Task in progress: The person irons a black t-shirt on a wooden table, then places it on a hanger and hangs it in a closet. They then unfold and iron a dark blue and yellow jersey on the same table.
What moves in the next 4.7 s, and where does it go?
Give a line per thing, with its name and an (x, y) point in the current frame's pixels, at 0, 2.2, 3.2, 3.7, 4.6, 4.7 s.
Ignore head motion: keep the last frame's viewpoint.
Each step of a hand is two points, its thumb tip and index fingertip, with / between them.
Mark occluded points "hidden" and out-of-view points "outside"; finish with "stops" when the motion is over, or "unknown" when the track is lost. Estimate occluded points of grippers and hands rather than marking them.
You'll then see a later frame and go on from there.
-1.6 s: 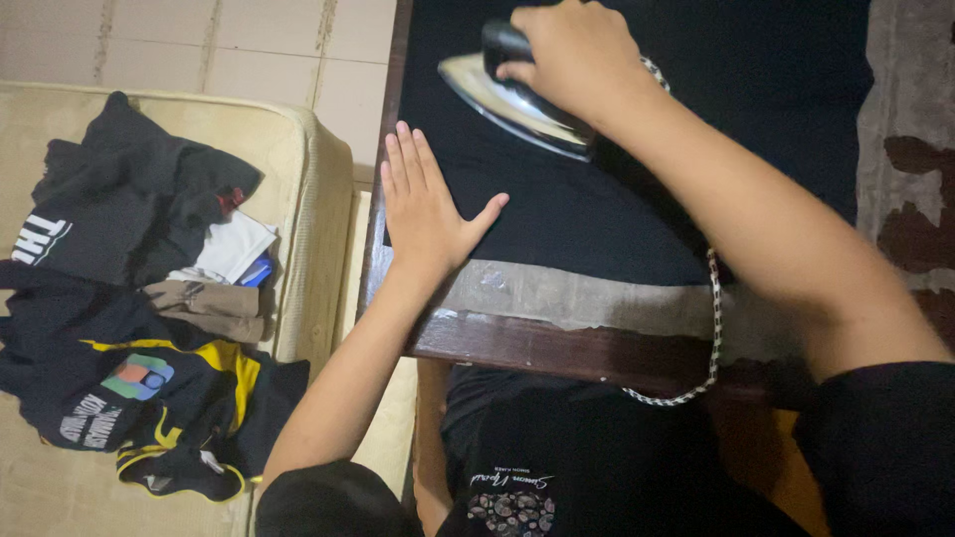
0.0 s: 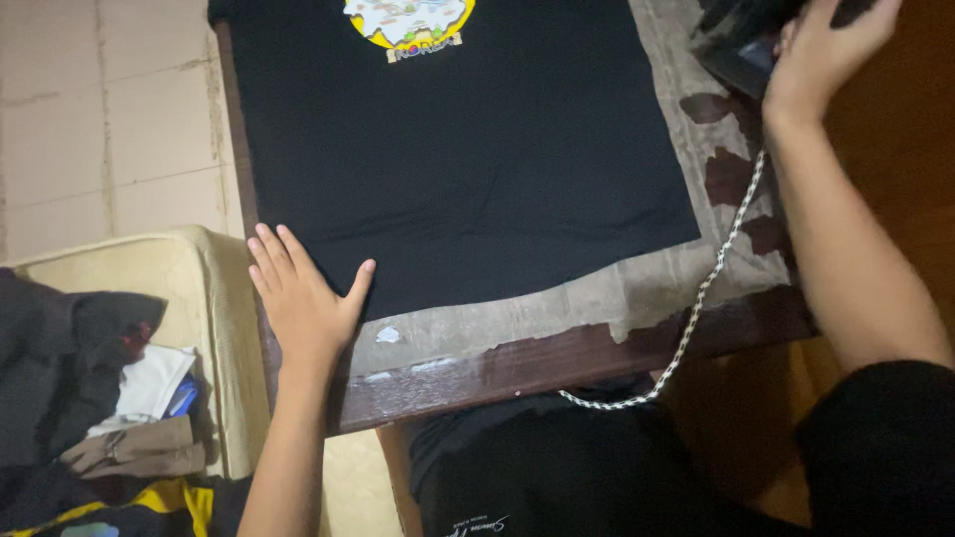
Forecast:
black and chrome clothes iron: (746, 42) (836, 135) stops
black t-shirt with yellow Korea print: (455, 134) (495, 120) (508, 177) (511, 186) (520, 190) (512, 196)
left hand: (369, 264)/(275, 228) (403, 85)/(382, 30) (318, 334)/(320, 298) (307, 376)/(308, 361) (317, 350)/(315, 318) (315, 342)/(316, 320)
right hand: outside (542, 48)/(554, 6) (728, 271)/(740, 221) (778, 256)/(745, 243) (769, 277)/(745, 264) (766, 275)/(744, 262)

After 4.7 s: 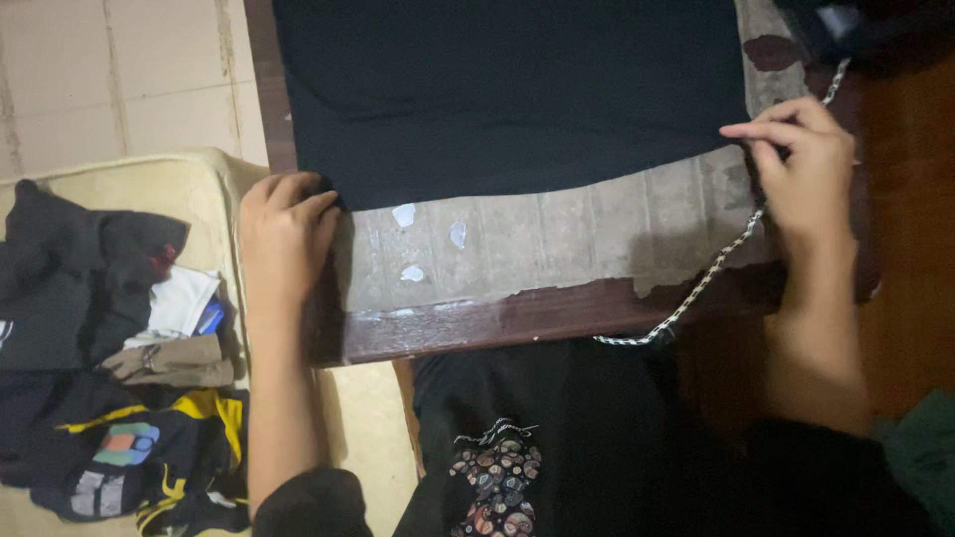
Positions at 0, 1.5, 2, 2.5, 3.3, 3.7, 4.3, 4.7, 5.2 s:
black and chrome clothes iron: (848, 24) (848, 24) (828, 19) (728, 52) (671, 81) (661, 96) (637, 137) (646, 119) (636, 133)
left hand: (327, 214)/(327, 193) (519, 151)/(520, 96) (570, 182)/(570, 110) (565, 162)/(536, 91) (579, 178)/(522, 114) (578, 183)/(524, 115) (561, 212)/(533, 156) (552, 201)/(545, 166) (564, 223)/(562, 186)
right hand: (754, 144)/(733, 130) (876, 110)/(875, 92) (896, 5)/(888, 9) (784, 20)/(821, 10) (668, 55)/(697, 25) (652, 74)/(680, 40) (631, 114)/(663, 85) (644, 100)/(664, 66) (627, 121)/(655, 90)

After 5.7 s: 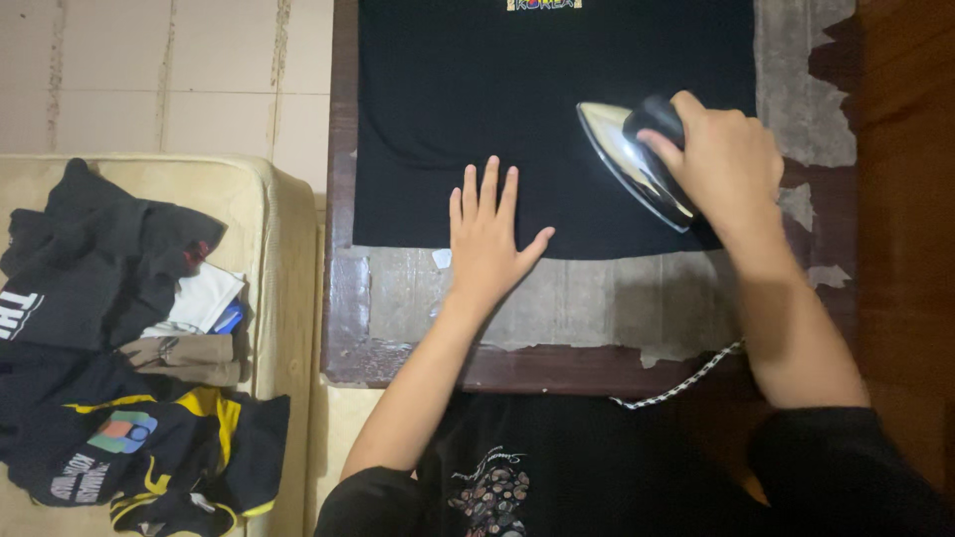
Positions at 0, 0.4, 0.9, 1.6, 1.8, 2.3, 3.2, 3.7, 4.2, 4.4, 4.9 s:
black and chrome clothes iron: (642, 158) (636, 156) (626, 159) (613, 155) (615, 150) (595, 148) (576, 138) (567, 135) (598, 168) (612, 188) (650, 193)
left hand: (549, 230)/(510, 167) (546, 228)/(502, 160) (546, 231)/(496, 163) (525, 212)/(490, 159) (528, 213)/(488, 159) (526, 214)/(482, 161) (527, 216)/(479, 160) (516, 221)/(469, 169) (507, 225)/(456, 176) stops
right hand: (635, 141)/(678, 121) (634, 130)/(677, 113) (622, 139)/(657, 118) (607, 142)/(631, 116) (608, 139)/(635, 113) (588, 138)/(612, 107) (565, 130)/(587, 103) (557, 121)/(588, 99) (590, 162)/(610, 136) (611, 190)/(625, 170) (654, 199)/(669, 183)

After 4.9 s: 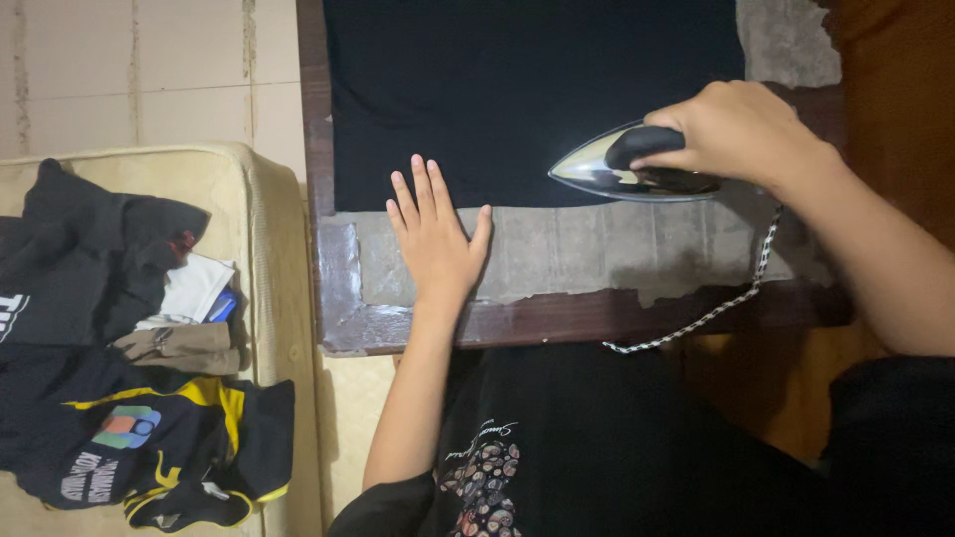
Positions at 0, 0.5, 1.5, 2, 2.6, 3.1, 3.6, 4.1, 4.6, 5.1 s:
black and chrome clothes iron: (636, 164) (683, 182) (667, 32) (696, 51) (712, 36) (713, 40) (694, 15) (733, 59) (789, 57) (625, 2)
left hand: (486, 209)/(429, 163) (483, 216)/(424, 171) (550, 123)/(509, 59) (557, 133)/(513, 63) (553, 138)/(505, 70) (553, 134)/(505, 65) (551, 130)/(501, 63) (546, 122)/(492, 57) (526, 105)/(463, 46) (528, 102)/(454, 42)
right hand: (640, 171)/(656, 152) (687, 179)/(700, 155) (661, 1)/outside outside outside outside outside (739, 1)/(776, 5) (793, 21)/outside outside

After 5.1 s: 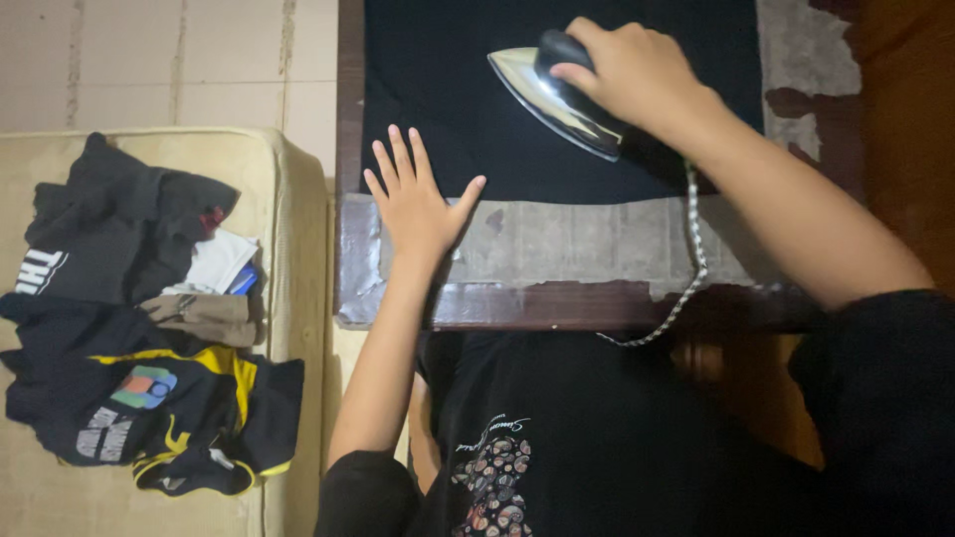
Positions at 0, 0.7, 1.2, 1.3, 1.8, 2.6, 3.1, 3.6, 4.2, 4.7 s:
black and chrome clothes iron: (561, 98) (552, 93) (549, 103) (551, 134) (541, 119) (516, 113) (500, 75) (475, 59) (461, 104) (476, 104)
left hand: (480, 182)/(409, 130) (468, 174)/(414, 139) (401, 170)/(403, 156) (396, 169)/(400, 158) stops
right hand: (558, 77)/(578, 39) (534, 80)/(552, 43) (532, 102)/(543, 70) (542, 130)/(549, 103) (528, 120)/(543, 90) (504, 101)/(523, 66) (485, 45)/(507, 13) (454, 39)/outside (440, 93)/(459, 63) (450, 92)/(470, 62)

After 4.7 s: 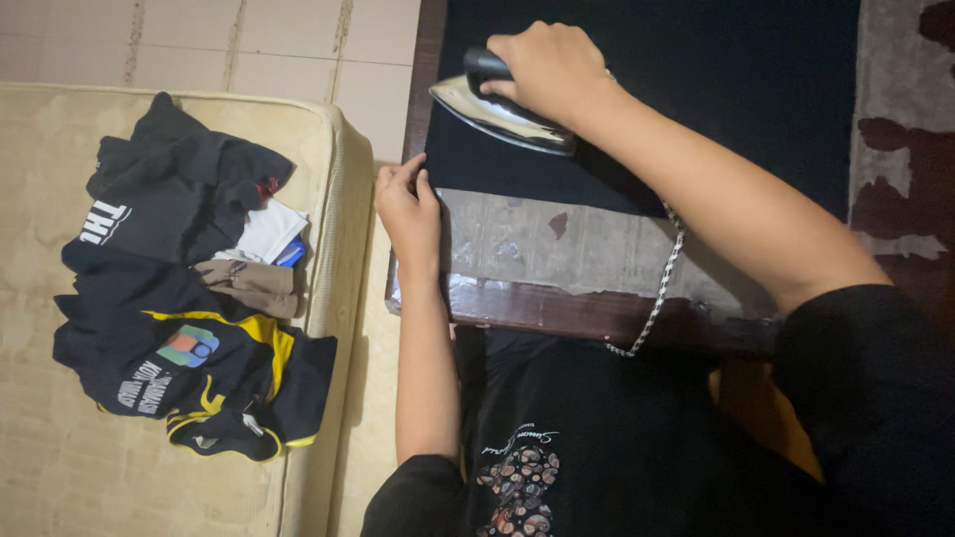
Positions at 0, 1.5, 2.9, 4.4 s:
black and chrome clothes iron: (504, 107) (617, 129) (543, 133) outside
left hand: (421, 175)/(421, 155) (410, 169)/(409, 149) (414, 167)/(414, 147) (400, 192)/(397, 175)
right hand: (480, 95)/(501, 65) (606, 125)/(618, 100) (529, 122)/(546, 91) outside

